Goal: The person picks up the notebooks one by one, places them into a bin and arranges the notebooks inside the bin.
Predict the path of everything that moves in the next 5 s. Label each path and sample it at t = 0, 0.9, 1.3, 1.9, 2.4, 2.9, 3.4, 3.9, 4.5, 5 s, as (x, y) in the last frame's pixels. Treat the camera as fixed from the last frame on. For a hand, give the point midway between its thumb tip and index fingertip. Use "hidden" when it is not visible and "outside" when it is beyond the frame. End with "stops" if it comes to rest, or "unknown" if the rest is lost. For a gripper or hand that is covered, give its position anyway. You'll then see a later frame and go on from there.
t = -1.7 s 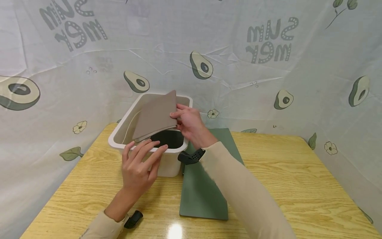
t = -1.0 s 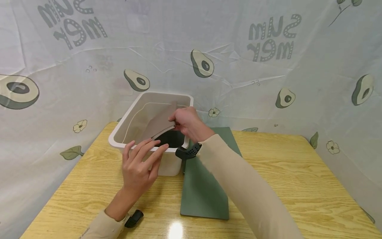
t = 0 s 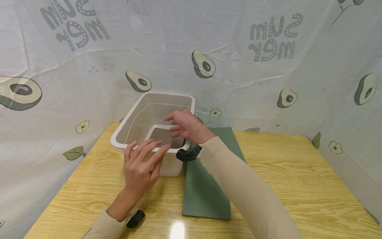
right hand: (164, 118) (168, 114) (174, 121) (177, 128) unknown

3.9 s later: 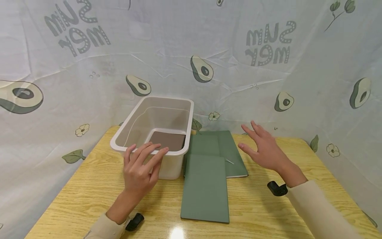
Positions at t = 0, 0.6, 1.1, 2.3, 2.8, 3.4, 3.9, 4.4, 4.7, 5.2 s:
right hand: (237, 136) (225, 158) (224, 166) (235, 153) (244, 147) (244, 148) (237, 156) (236, 158) (236, 157) (240, 153)

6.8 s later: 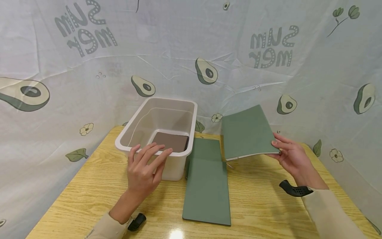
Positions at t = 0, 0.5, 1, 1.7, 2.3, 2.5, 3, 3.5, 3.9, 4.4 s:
green softcover notebook: (248, 133) (247, 127) (247, 124) (243, 116) (234, 110) (228, 109) (212, 108) (196, 110) (183, 113) (173, 119)
right hand: (268, 136) (269, 131) (269, 127) (267, 119) (256, 113) (248, 111) (229, 109) (213, 111) (201, 113) (185, 117)

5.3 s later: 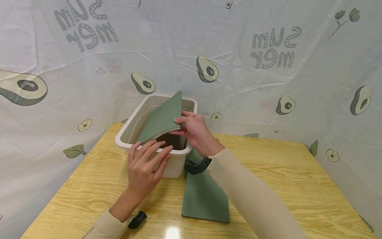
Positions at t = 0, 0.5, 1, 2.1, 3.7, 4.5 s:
green softcover notebook: (164, 120) (167, 126) (163, 131) (169, 136) stops
right hand: (171, 114) (170, 122) (173, 124) (168, 121) (216, 136) (210, 168)

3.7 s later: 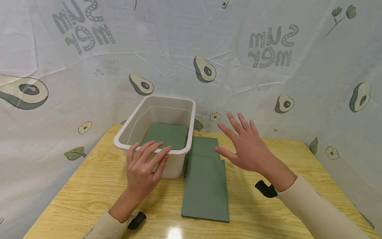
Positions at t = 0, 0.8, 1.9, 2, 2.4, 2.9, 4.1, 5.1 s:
green hardcover notebook: (206, 187) (206, 187) (206, 187) (206, 187) (206, 187) (206, 187) (200, 185) (206, 177)
right hand: (213, 136) (208, 168) (204, 184) (206, 181) (220, 165) (225, 163) (214, 165) (218, 160)

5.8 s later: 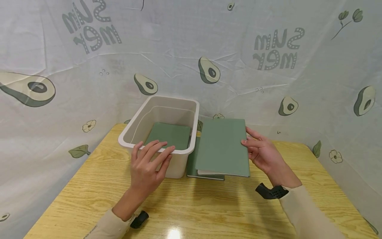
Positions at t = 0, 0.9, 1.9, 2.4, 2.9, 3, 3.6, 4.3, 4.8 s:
green hardcover notebook: (223, 147) (220, 117) (214, 110) (192, 113) (176, 117) (171, 118) (165, 120) (169, 126) (168, 134)
right hand: (238, 133) (238, 108) (231, 99) (207, 101) (190, 105) (186, 106) (179, 107) (173, 117) (171, 117)

